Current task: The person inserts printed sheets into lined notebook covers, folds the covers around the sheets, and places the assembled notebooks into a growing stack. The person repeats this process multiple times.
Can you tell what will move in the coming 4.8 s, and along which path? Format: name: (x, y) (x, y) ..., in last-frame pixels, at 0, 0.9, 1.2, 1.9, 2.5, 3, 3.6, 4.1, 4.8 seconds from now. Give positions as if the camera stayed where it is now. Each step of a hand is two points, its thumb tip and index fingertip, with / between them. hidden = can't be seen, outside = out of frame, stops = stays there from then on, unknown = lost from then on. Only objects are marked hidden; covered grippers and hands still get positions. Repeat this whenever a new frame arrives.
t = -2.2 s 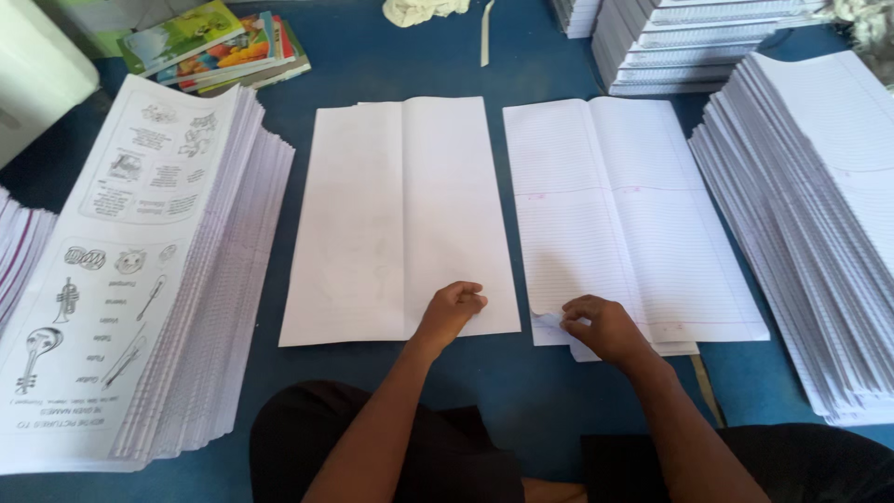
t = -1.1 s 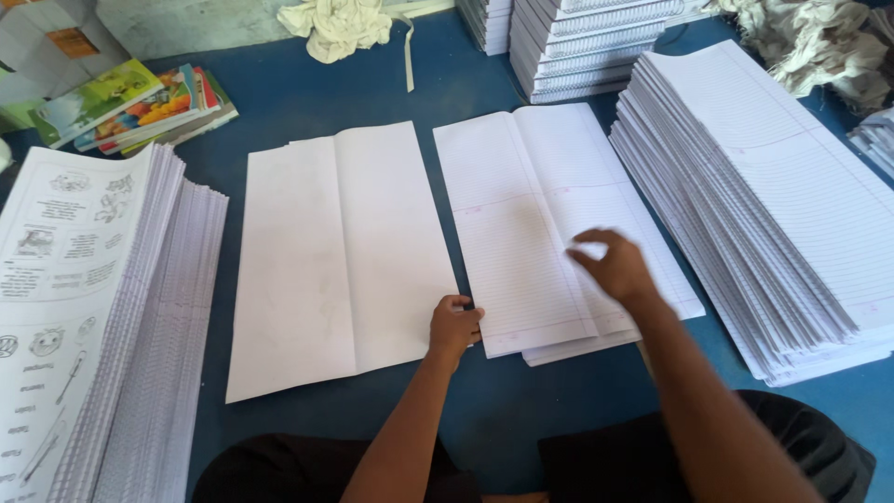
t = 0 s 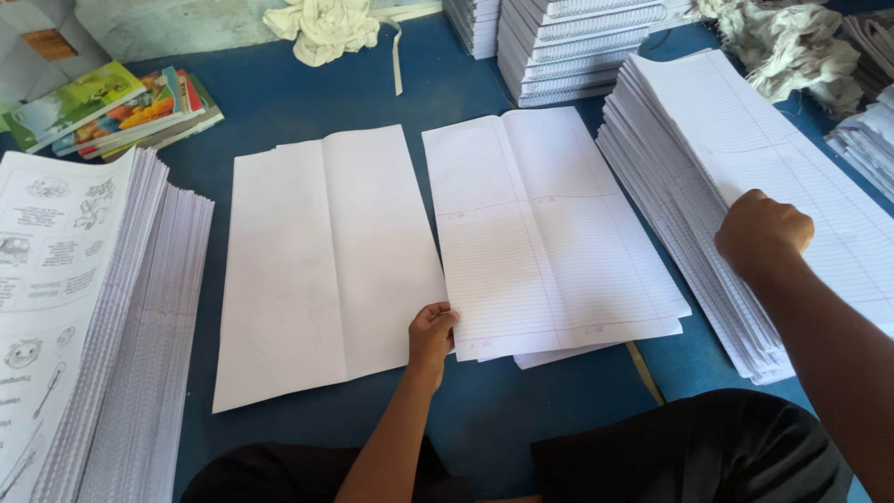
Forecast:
lined paper sheet: (545, 226) (510, 243) (501, 241) (510, 234) (508, 236) (510, 233) (554, 207) (570, 222) (565, 217)
folded bundle of lined pages: (775, 175) (590, 166) (572, 191) (588, 211) (583, 212) (592, 224) (619, 224) hidden hidden
left hand: (455, 312)/(455, 306) (450, 312)/(451, 305) (446, 312)/(447, 304) (445, 311)/(445, 304) (447, 311)/(447, 304) (472, 290)/(477, 293) (586, 270)/(585, 275) (578, 265)/(602, 288) (534, 304)/(529, 305)
right hand: (735, 230)/(759, 219) (627, 162)/(639, 122) (604, 198)/(620, 162) (619, 217)/(624, 191) (618, 224)/(614, 201) (629, 240)/(644, 230) (627, 207)/(626, 231) (607, 248)/(624, 250) (603, 251)/(617, 257)

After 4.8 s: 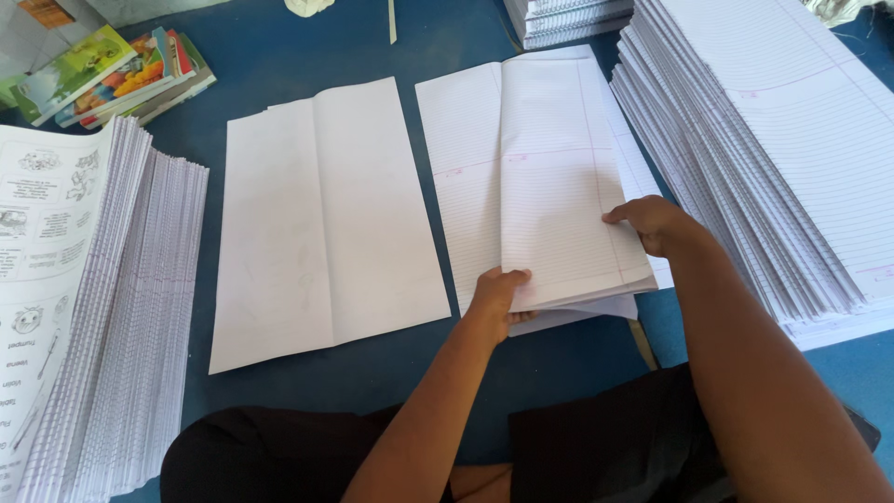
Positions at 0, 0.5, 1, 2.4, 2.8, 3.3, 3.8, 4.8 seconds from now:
lined paper sheet: (566, 179) (569, 180) (564, 180) (376, 206) (376, 207) (373, 207) (352, 197) hidden
printed sheet with instrument pictures: (324, 217) (324, 217) (324, 217) (287, 229) (283, 234) (265, 238) (237, 236) (348, 209)
left hand: (527, 271)/(525, 272) (533, 268)/(534, 271) (488, 283)/(487, 287) (224, 322)/(209, 322) (215, 316)/(205, 321) (213, 299)/(209, 309) (204, 275)/(221, 276) (310, 259)/(344, 275)
right hand: (607, 215)/(625, 222) (605, 204)/(630, 217) (609, 207)/(621, 191) (416, 234)/(429, 219) (416, 237)/(428, 224) (411, 232)/(427, 220) (390, 219)/(401, 206) (376, 199)/(389, 214)

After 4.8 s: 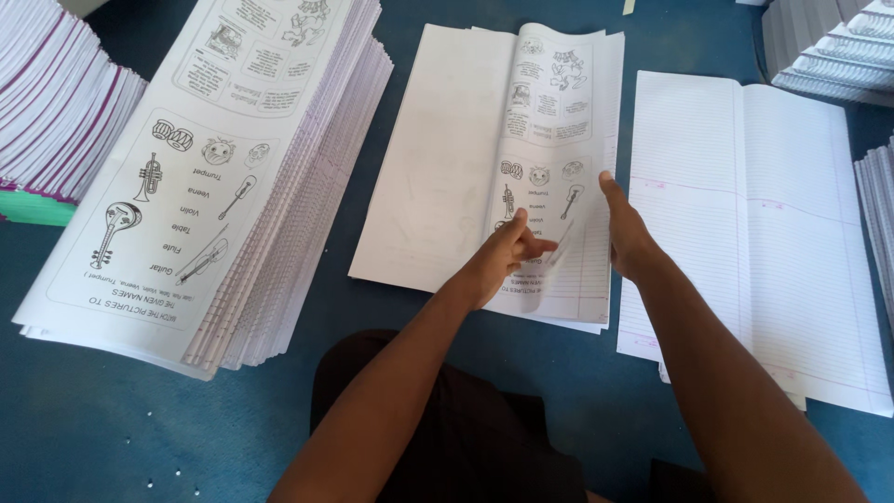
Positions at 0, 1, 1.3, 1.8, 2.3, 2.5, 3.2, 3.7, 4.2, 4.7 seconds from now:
printed sheet with instrument pictures: (552, 175) (561, 172) (569, 170) (578, 172) (598, 175) (615, 141) (703, 71) (696, 96) (674, 91) (594, 82)
left hand: (520, 212)/(535, 241) (496, 237)/(500, 240) (502, 233)/(510, 240) (510, 243)/(517, 251) (528, 189)/(534, 187) (551, 134)/(554, 128) (604, 91)/(616, 76) (572, 145)/(576, 140) (550, 167)/(550, 162) (485, 97)/(477, 110)
right hand: (606, 179)/(590, 197) (607, 216)/(603, 223) (611, 202)/(609, 215) (615, 202)/(609, 210) (647, 211)/(641, 193) (668, 199)/(659, 178) (758, 102)/(787, 65) (738, 133)/(766, 87) (725, 138)/(733, 120) (656, 119)/(652, 109)

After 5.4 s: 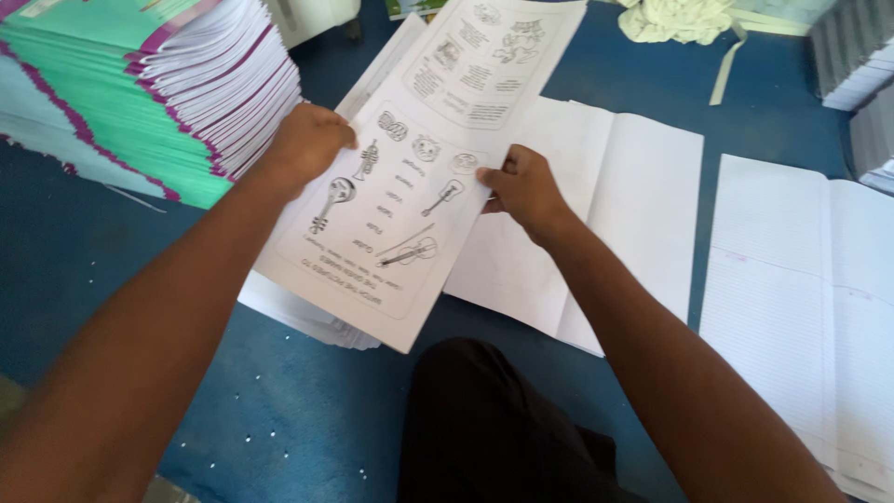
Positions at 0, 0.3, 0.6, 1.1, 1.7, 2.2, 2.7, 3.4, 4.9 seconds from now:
printed sheet with instrument pictures: (430, 154) (385, 161) (376, 170) (378, 173) (373, 159) stops
lined paper sheet: (827, 314) (827, 314) (827, 314) (827, 314) (827, 314) (827, 314) (827, 314) (842, 316) (808, 313)
left hand: (351, 139)/(353, 141) (296, 152)/(299, 155) (296, 162)/(292, 171) (295, 165)/(295, 150) (343, 162)/(332, 127) (574, 210)/(573, 190) (668, 336)/(654, 309) (663, 336)/(653, 329) (714, 349)/(701, 350)
right hand: (480, 167)/(480, 162) (419, 174)/(424, 169) (401, 176)/(418, 177) (402, 176)/(443, 156) (482, 190)/(508, 178) (645, 263)/(659, 250) (729, 404)/(738, 377) (738, 411)/(739, 402) outside

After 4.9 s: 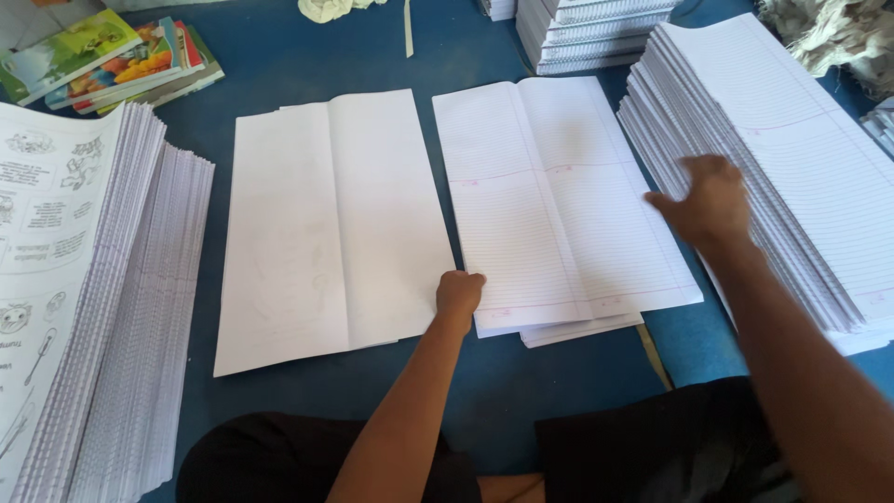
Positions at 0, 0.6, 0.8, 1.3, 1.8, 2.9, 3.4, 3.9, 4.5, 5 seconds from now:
lined paper sheet: (552, 198) (556, 197) (558, 200) (554, 202) (552, 205) (522, 208) (523, 207) (557, 183) (580, 203) (578, 198)
folded bundle of lined pages: (796, 147) (796, 147) (809, 147) (788, 160) (669, 159) (608, 190) (610, 196) (634, 194) hidden hidden
left hand: (482, 278)/(477, 283) (480, 278)/(481, 289) (479, 277)/(477, 294) (477, 278)/(476, 294) (473, 277)/(471, 292) (467, 277)/(471, 291) (492, 259)/(500, 263) (592, 239)/(591, 246) (590, 244)/(608, 265) (534, 280)/(506, 263)
right hand: (648, 204)/(689, 166) (743, 229)/(806, 218) (763, 210)/(780, 219) (710, 143)/(728, 130) (687, 129)/(696, 77) (647, 203)/(656, 190) (649, 214)/(661, 201) (637, 215)/(646, 208) (620, 218)/(634, 225) (627, 229)/(631, 228)

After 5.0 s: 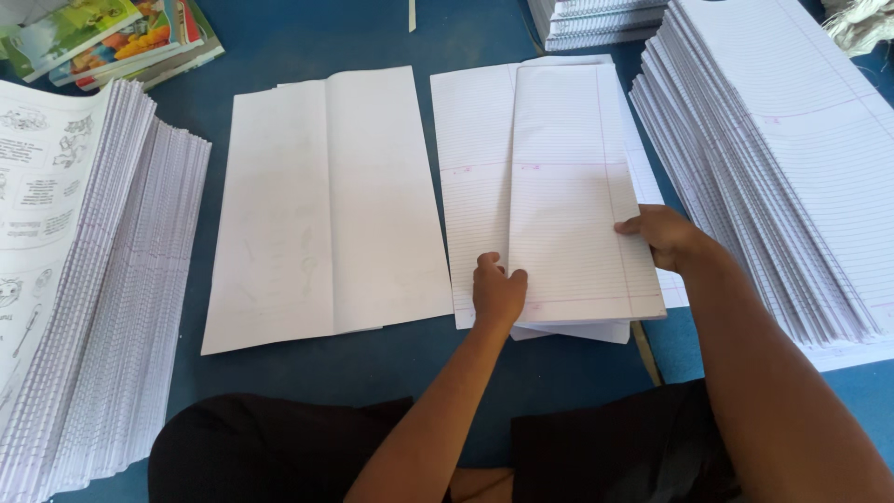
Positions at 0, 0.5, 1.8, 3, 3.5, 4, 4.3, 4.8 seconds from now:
lined paper sheet: (577, 189) (576, 184) (501, 182) (399, 201) (398, 203) (384, 190) (367, 184) (365, 189)
printed sheet with instrument pictures: (330, 203) (330, 203) (330, 203) (302, 212) (292, 216) (282, 216) (264, 212) (266, 209)
left hand: (520, 273)/(493, 255) (526, 271)/(525, 269) (316, 281)/(316, 285) (218, 307)/(202, 311) (195, 298)/(192, 311) (194, 282)/(195, 296) (197, 277)/(199, 288) (236, 266)/(250, 271)
right hand: (617, 223)/(624, 222) (612, 210)/(631, 215) (542, 209)/(546, 191) (434, 236)/(441, 224) (433, 237)/(441, 225) (423, 217)/(431, 204) (405, 213)/(411, 197) (401, 215)/(408, 201)

